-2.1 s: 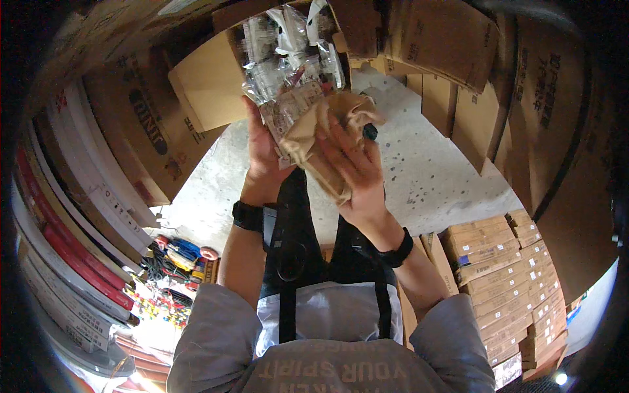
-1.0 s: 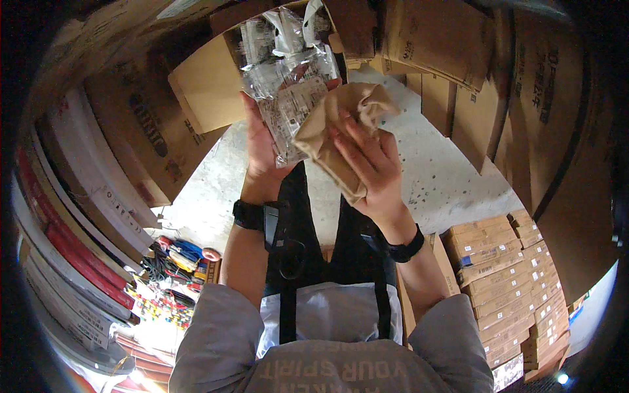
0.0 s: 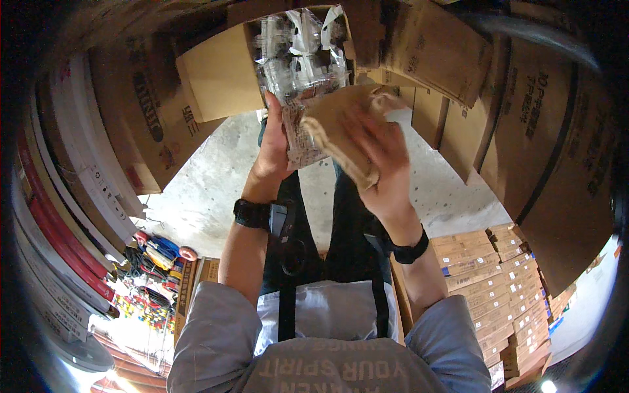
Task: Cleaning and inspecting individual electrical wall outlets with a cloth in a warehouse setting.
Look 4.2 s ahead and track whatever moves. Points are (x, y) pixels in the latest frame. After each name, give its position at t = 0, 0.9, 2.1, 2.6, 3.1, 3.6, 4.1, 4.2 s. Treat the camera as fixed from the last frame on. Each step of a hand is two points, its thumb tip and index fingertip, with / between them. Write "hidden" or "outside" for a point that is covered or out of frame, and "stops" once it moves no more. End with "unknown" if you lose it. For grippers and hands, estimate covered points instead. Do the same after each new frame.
tan cleaning cloth: (344, 126) (325, 136) (352, 128) (349, 133) (335, 140) (336, 143) (339, 142) (342, 138)
plastic-wrapped wall outlet: (302, 133) (298, 116) (315, 128) (316, 119) (318, 103) (321, 110) (315, 122) (315, 124)
left hand: (261, 91)/(324, 88) (271, 95)/(322, 93) (271, 92)/(337, 93) (286, 86)/(336, 88) (286, 88)/(336, 86) (294, 91)/(344, 97) (298, 95)/(344, 106) (299, 95)/(344, 106)
right hand: (339, 163)/(341, 130) (333, 156)/(330, 127) (349, 155)/(348, 128) (352, 158)/(352, 132) (339, 166)/(339, 141) (341, 175)/(342, 158) (347, 182)/(346, 161) (347, 181)/(347, 160)

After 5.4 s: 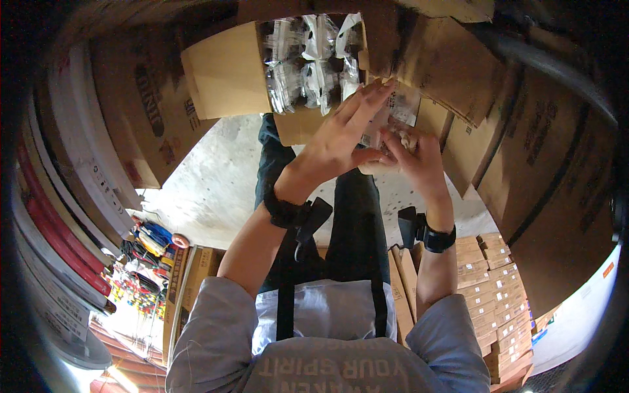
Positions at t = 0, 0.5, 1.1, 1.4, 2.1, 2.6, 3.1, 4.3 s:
tan cleaning cloth: (378, 163) (390, 142) (360, 123) (362, 120) (361, 119) stops
plastic-wrapped wall outlet: (391, 116) (391, 97) (360, 80) (358, 75) stops
left hand: (383, 158)/(392, 88) (352, 112)/(362, 89) (347, 107)/(348, 88) (353, 106)/(353, 91) (317, 84)/(309, 70) (281, 55)/(262, 50) (279, 61)/(265, 57) (283, 46)/(257, 45)
right hand: (383, 135)/(384, 133) (401, 118)/(408, 117) (367, 104)/(376, 104) (361, 96)/(369, 97) (359, 95)/(377, 85) (343, 89)/(371, 93) (347, 94)/(371, 92) (346, 95)/(370, 96)

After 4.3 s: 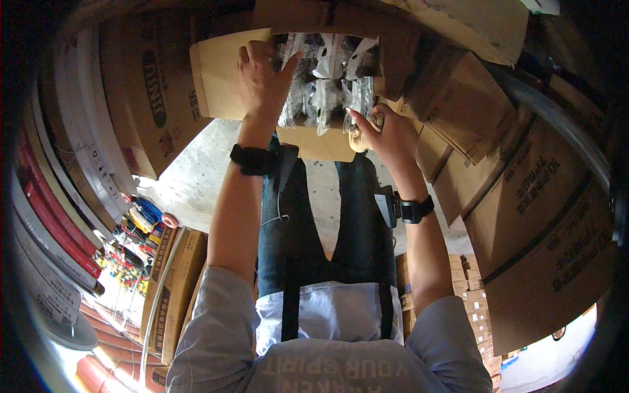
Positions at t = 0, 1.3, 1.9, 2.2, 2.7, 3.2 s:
tan cleaning cloth: (359, 140) (367, 139) (278, 130) (260, 181) (222, 238) (170, 258)
plastic-wrapped wall outlet: (281, 53) (249, 78) (239, 164) (225, 183) (184, 243) (165, 272)
left hand: (297, 55)/(271, 50) (221, 91)/(218, 90) (234, 154)/(243, 143) (237, 175)/(240, 149) (197, 211)/(212, 192) (149, 224)/(174, 198)
right hand: (352, 116)/(376, 118) (359, 123)/(381, 120) (296, 168)/(306, 146) (276, 198)/(267, 183) (256, 256)/(216, 244) (211, 275)/(161, 263)

